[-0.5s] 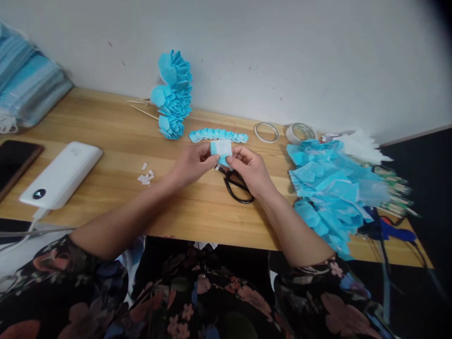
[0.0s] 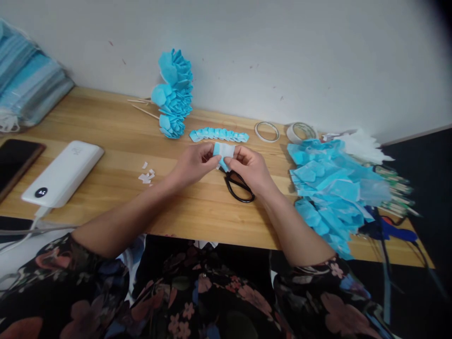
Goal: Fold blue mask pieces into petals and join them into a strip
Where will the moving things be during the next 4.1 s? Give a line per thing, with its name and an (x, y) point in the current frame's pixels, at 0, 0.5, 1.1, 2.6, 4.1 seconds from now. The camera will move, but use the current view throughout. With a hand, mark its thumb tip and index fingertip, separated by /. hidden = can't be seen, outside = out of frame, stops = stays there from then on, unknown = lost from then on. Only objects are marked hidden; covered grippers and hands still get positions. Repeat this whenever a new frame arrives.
small blue and white mask piece: (224, 153) (226, 149) (222, 164) (221, 162) (225, 145)
right hand: (220, 159)/(229, 161) (224, 154)/(228, 156) (229, 157)/(227, 156) (222, 158)/(222, 147) (228, 151)/(231, 155)

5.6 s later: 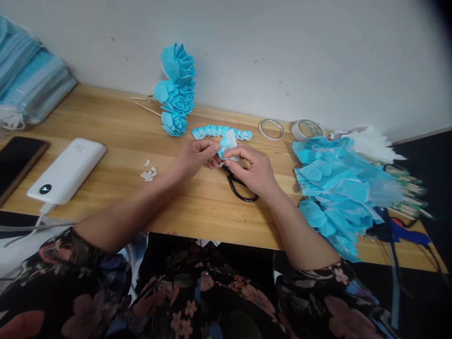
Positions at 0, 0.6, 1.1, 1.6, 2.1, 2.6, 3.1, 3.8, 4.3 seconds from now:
small blue and white mask piece: (227, 143) (228, 146) (228, 147) (230, 151) (229, 151) (231, 151) (231, 153) (232, 157) (228, 145)
left hand: (226, 145)/(220, 157) (226, 147)/(219, 160) (225, 148)/(219, 161) (227, 153)/(221, 165) (229, 160)/(222, 162) (235, 160)/(223, 164) (230, 155)/(222, 164) (233, 163)/(223, 169) (229, 151)/(217, 159)
right hand: (227, 160)/(224, 162) (229, 154)/(235, 154) (231, 155)/(232, 155) (228, 149)/(233, 158) (230, 148)/(234, 156) (232, 149)/(238, 153) (232, 149)/(238, 137) (229, 153)/(228, 139) (240, 141)/(238, 141)

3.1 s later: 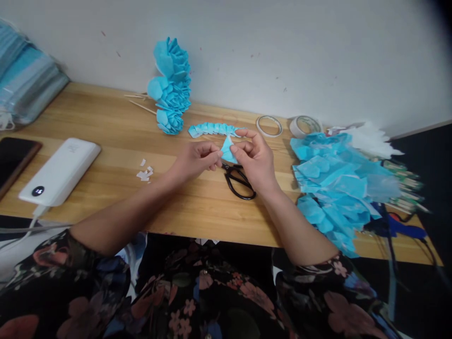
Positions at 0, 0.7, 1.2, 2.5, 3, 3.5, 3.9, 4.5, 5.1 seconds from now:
left hand: (226, 153)/(219, 162) (230, 161)/(220, 167) (226, 148)/(214, 157) (228, 152)/(217, 161) (225, 154)/(217, 162) (223, 153)/(216, 161) (224, 156)/(217, 163) (227, 147)/(217, 161) (221, 132)/(215, 149)
right hand: (229, 146)/(234, 134) (225, 150)/(225, 136) (237, 139)/(235, 138) (226, 153)/(228, 157) (226, 154)/(230, 156) (222, 155)/(221, 136) (227, 157)/(218, 145) (224, 150)/(232, 157) (226, 147)/(233, 155)

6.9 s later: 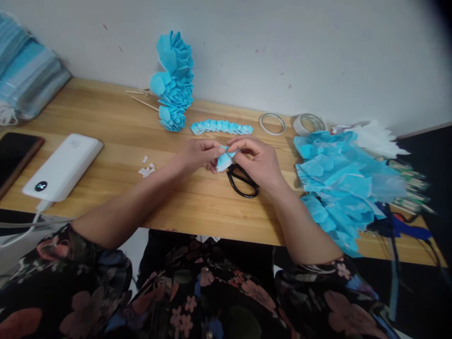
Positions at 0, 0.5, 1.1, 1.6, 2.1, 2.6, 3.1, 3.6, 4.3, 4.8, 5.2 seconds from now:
small blue and white mask piece: (225, 160) (225, 152) (228, 151) (230, 149) (230, 149) (231, 148) (227, 146) (220, 135) (223, 138) (224, 141) (225, 143)
left hand: (232, 151)/(224, 157) (226, 142)/(221, 148) (228, 144)/(222, 152) (226, 143)/(221, 152) (225, 146)/(220, 153) (230, 145)/(221, 154) (229, 154)/(219, 158) (222, 140)/(210, 147) (227, 147)/(219, 151) (228, 150)/(219, 155) (230, 151)/(220, 158)
right hand: (235, 155)/(227, 154) (236, 137)/(231, 133) (221, 149)/(226, 154) (220, 152)/(229, 157) (223, 149)/(226, 152) (226, 150)/(230, 154) (226, 147)/(230, 152) (234, 146)/(230, 127) (226, 151)/(226, 151) (226, 147)/(231, 141) (225, 149)/(226, 135)

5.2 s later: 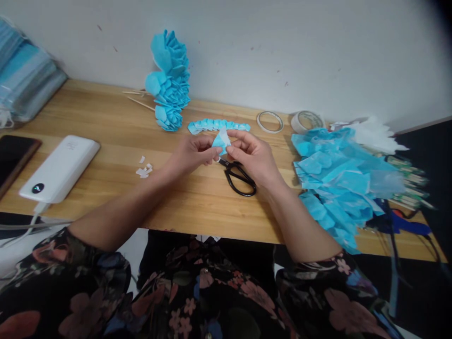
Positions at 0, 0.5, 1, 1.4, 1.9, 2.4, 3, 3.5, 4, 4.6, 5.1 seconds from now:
small blue and white mask piece: (222, 142) (219, 147) (224, 161) (223, 161) (223, 162) (222, 160) (221, 153) (218, 148) (217, 148) (221, 148) (222, 148)
left hand: (227, 150)/(217, 157) (226, 155)/(216, 157) (227, 169)/(217, 170) (227, 168)/(220, 167) (226, 170)/(217, 170) (226, 167)/(217, 167) (231, 156)/(219, 160) (228, 152)/(216, 157) (230, 145)/(217, 156) (229, 145)/(216, 159) (230, 149)/(218, 155)
right hand: (222, 148)/(223, 134) (227, 140)/(220, 143) (222, 154)/(224, 152) (226, 155)/(224, 154) (220, 159)/(221, 158) (225, 153)/(222, 156) (235, 149)/(216, 148) (225, 151)/(215, 142) (224, 151)/(212, 146) (223, 152)/(218, 134) (225, 151)/(220, 136)

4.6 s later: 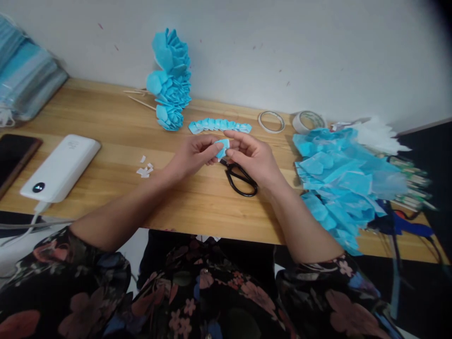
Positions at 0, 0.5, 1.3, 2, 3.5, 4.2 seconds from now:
left hand: (231, 145)/(217, 159) (231, 148)/(219, 155) (226, 148)/(219, 155) (222, 145)/(216, 152) (222, 141)/(215, 149) (226, 150)/(217, 158)
right hand: (224, 152)/(220, 134) (226, 150)/(221, 136) (223, 153)/(222, 140) (226, 142)/(229, 147) (241, 138)/(235, 141) (231, 145)/(224, 147)

